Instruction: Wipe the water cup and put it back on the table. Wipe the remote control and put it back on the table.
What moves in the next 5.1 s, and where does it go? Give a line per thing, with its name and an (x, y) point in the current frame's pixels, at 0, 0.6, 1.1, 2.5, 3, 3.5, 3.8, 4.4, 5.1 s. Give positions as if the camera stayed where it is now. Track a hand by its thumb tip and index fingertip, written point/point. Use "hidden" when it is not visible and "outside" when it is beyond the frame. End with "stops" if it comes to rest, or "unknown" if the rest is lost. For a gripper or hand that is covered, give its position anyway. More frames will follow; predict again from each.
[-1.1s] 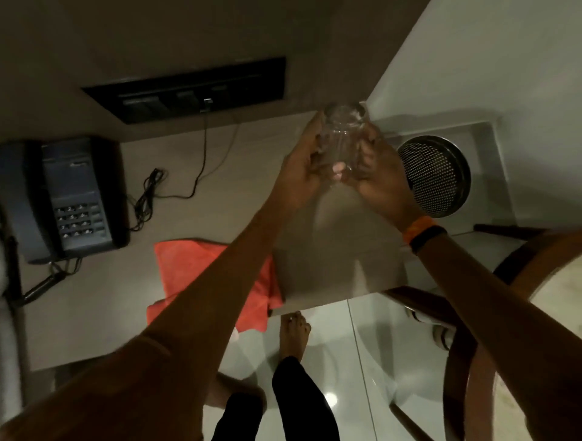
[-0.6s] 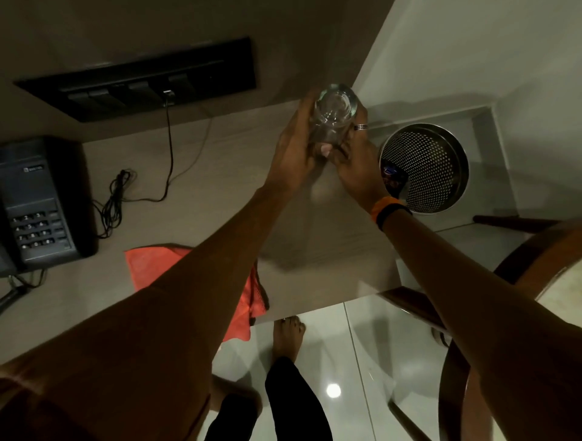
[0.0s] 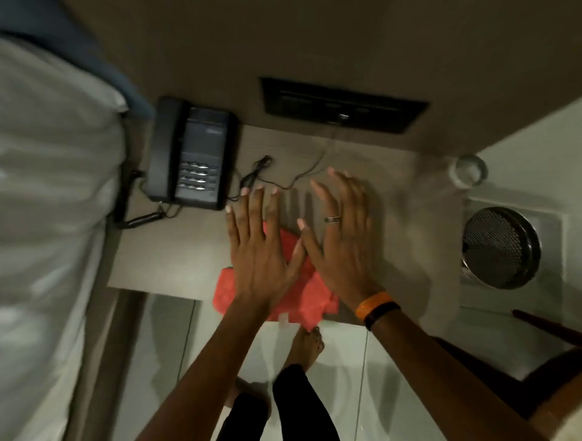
red cleaning cloth: (289, 284) (289, 284) (289, 284) (245, 270) (244, 246) (262, 311) (255, 268) (243, 289) (288, 278)
black remote control: hidden outside outside (223, 267) (249, 313) (234, 279) (256, 293) (241, 283) (245, 256)
left hand: (300, 232)/(270, 193) outside outside (222, 270)/(236, 255) (244, 281)/(260, 281) (240, 265)/(252, 262) (254, 271)/(274, 271) (244, 262)/(265, 275) (238, 252)/(248, 238)
right hand: (304, 219)/(319, 180) outside outside (250, 263)/(252, 244) (258, 239)/(261, 215) (272, 297)/(272, 270) (262, 273)/(271, 242) (258, 294)/(264, 262) (290, 280)/(281, 262)

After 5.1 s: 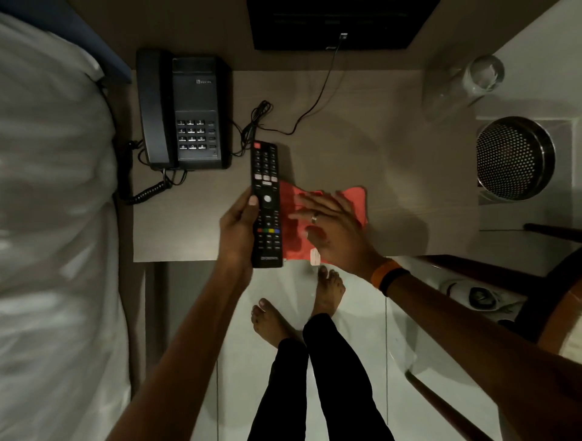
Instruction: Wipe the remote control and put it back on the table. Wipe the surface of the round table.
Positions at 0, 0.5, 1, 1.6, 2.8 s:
red cleaning cloth: (314, 221) (314, 221) (314, 221) (312, 220) outside
black remote control: (266, 204) (385, 154) (376, 156) stops
left hand: (259, 201)/(265, 187) (374, 156)/(376, 150) (362, 157)/(361, 152) (283, 255)/(293, 223) (581, 409)/outside
right hand: (313, 222)/(301, 207) (399, 159)/(399, 151) (390, 158)/(390, 155) (319, 245)/(310, 231) (581, 423)/outside

